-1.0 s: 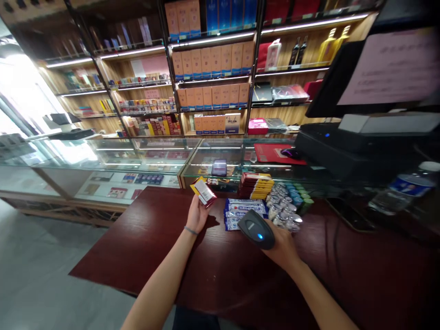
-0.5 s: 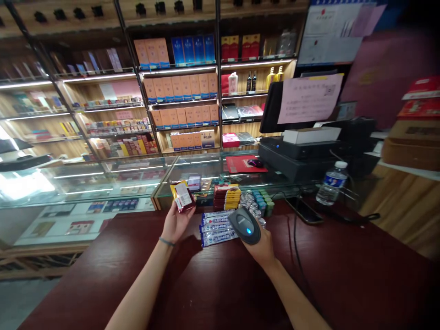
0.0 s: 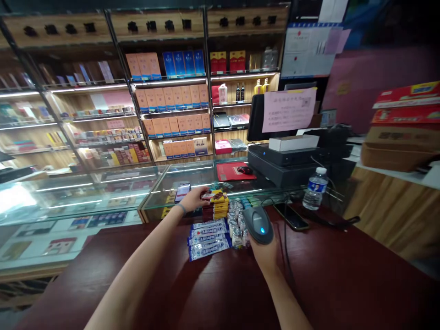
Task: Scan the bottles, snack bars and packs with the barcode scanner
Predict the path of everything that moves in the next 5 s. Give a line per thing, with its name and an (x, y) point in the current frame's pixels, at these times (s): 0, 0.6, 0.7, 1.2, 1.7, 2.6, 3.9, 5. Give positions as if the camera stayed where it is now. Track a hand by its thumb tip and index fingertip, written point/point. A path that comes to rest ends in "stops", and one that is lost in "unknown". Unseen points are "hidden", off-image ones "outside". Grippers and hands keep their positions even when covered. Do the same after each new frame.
gray barcode scanner: (258, 225) (258, 224) (258, 225) (268, 225) (275, 230) (268, 230) (240, 234) (213, 260)
red and yellow snack pack: (213, 194) (218, 195) (217, 196) (214, 196) (214, 196) (216, 195) (162, 225) (161, 225)
left hand: (208, 203)/(210, 190) (214, 203)/(215, 191) (214, 203)/(215, 191) (188, 225)/(189, 221) (182, 237)/(184, 236) (220, 205)/(224, 195) (160, 229)/(157, 228) (160, 230)/(156, 228)
right hand: (247, 230)/(257, 222) (249, 229)/(258, 221) (250, 229)/(259, 222) (258, 230)/(269, 226) (262, 232)/(273, 230) (259, 234)/(268, 227) (232, 237)/(238, 228) (223, 264)/(214, 254)

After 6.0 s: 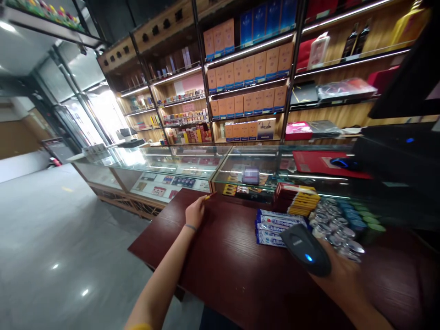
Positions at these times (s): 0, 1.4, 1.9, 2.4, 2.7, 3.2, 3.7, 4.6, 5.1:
gray barcode scanner: (306, 249) (307, 255) (331, 249) (377, 248) (376, 248) (381, 251) (338, 245) (292, 253) (303, 250)
red and yellow snack pack: hidden hidden (298, 189) (298, 189) (300, 187) (305, 192) (251, 200) (238, 201) (238, 200)
left hand: (207, 204)/(205, 198) (204, 200)/(209, 198) (220, 196)/(221, 191) (298, 204)/(312, 198) (318, 202)/(322, 192) (305, 199)/(304, 193) (246, 201)/(238, 198) (234, 204)/(228, 202) (234, 204)/(229, 204)
right hand: (313, 256)/(308, 240) (318, 260)/(307, 238) (329, 252)/(332, 239) (357, 250)/(376, 246) (361, 250)/(378, 244) (360, 251)/(382, 245) (333, 250)/(340, 238) (307, 266)/(297, 252) (312, 259)/(305, 240)

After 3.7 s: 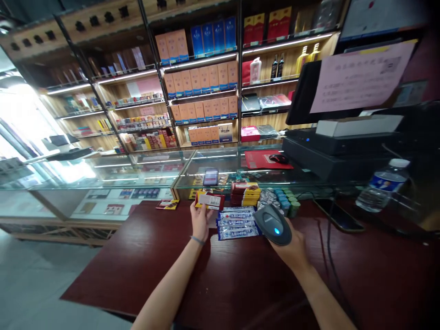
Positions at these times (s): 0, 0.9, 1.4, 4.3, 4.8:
gray barcode scanner: (273, 225) (244, 241) (252, 236) hidden hidden
red and yellow snack pack: (210, 201) (199, 204) (199, 204) (170, 202) (168, 203)
left hand: (205, 203)/(199, 201) (196, 208)/(191, 207) (196, 208)/(191, 209) (177, 207)/(181, 203) (244, 195)/(253, 187)
right hand: (270, 230)/(274, 219) (255, 248)/(247, 239) (258, 242)/(252, 227) unknown

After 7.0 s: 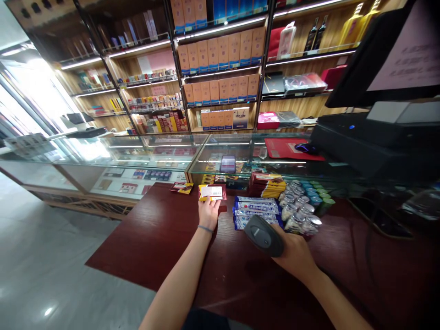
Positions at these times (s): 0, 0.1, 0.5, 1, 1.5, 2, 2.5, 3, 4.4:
gray barcode scanner: (263, 236) (263, 237) (267, 233) (282, 227) (295, 225) (298, 227) (298, 224) (318, 217) (329, 216)
red and yellow snack pack: (212, 192) (212, 192) (211, 192) (181, 183) stops
red and yellow snack pack: (267, 177) (267, 177) (267, 177) (267, 177) (267, 177) (267, 177) (267, 177) (267, 177) (248, 174)
left hand: (210, 194)/(207, 193) (210, 194)/(206, 193) (208, 193)/(205, 192) (180, 186)/(176, 185) (180, 194)/(179, 190) (187, 191)/(189, 188) (187, 193)/(189, 185) (227, 189)/(231, 180) (248, 179)/(243, 174)
right hand: (274, 243)/(266, 231) (274, 243)/(267, 233) (275, 241)/(269, 227) (282, 232)/(284, 220) (288, 227)/(295, 216) (289, 228)/(297, 216) (290, 227)/(301, 216) (304, 221)/(318, 214) (314, 219)/(329, 214)

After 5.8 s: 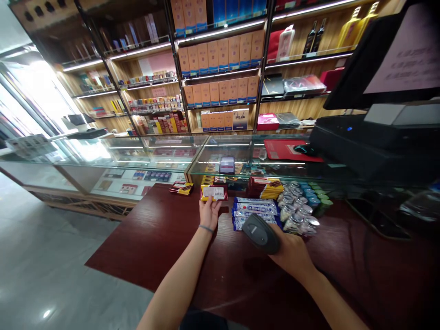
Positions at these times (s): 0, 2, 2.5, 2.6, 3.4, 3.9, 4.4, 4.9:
gray barcode scanner: (261, 234) (295, 232) (310, 221) (313, 221) (325, 218) (319, 219) (278, 226) (262, 235)
red and yellow snack pack: (214, 192) (183, 187) stops
red and yellow snack pack: (265, 181) (265, 181) (265, 181) (265, 181) (267, 182) (240, 179) (215, 188) (213, 190)
left hand: (211, 195)/(207, 194) (185, 194)/(189, 187) (215, 189)/(217, 180) (230, 189)/(233, 181) (268, 191)/(278, 185) (235, 184)/(234, 179) (213, 193)/(209, 192) (211, 194)/(207, 192)
right hand: (270, 242)/(264, 230) (284, 232)/(294, 227) (299, 224)/(309, 217) (301, 223)/(314, 216) (311, 221)/(329, 215) (306, 222)/(323, 216) (281, 232)/(280, 217) (272, 244)/(266, 234)

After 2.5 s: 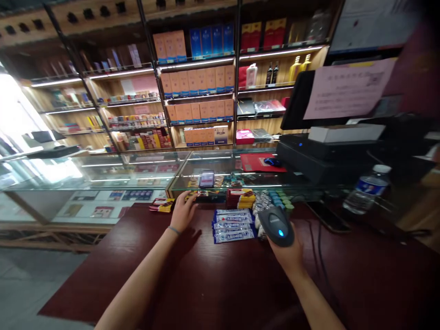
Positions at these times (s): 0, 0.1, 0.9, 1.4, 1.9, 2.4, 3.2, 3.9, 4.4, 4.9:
gray barcode scanner: (276, 225) (278, 225) (287, 221) (284, 223) (251, 233) (239, 244) (247, 237) (258, 232) (258, 233) (267, 228)
red and yellow snack pack: (241, 192) (241, 192) (242, 193) (217, 192) (196, 203) (194, 205) (173, 201) (164, 202) (165, 202) (161, 201)
left hand: (195, 204)/(196, 195) (208, 203)/(212, 194) (243, 202)/(251, 195) (213, 197)/(212, 192) (193, 208)/(189, 207) (191, 209)/(188, 208) (172, 203)/(170, 204) (163, 209)/(169, 205) (165, 211)/(170, 203) (177, 211)/(179, 199)
right hand: (268, 230)/(275, 222) (269, 228)/(279, 221) (277, 225)/(290, 218) (273, 227)/(286, 219) (254, 239)/(252, 225) (248, 252)/(242, 242) (252, 242)/(248, 230) (257, 237)/(259, 226) (257, 237)/(260, 226) (263, 231)/(269, 222)

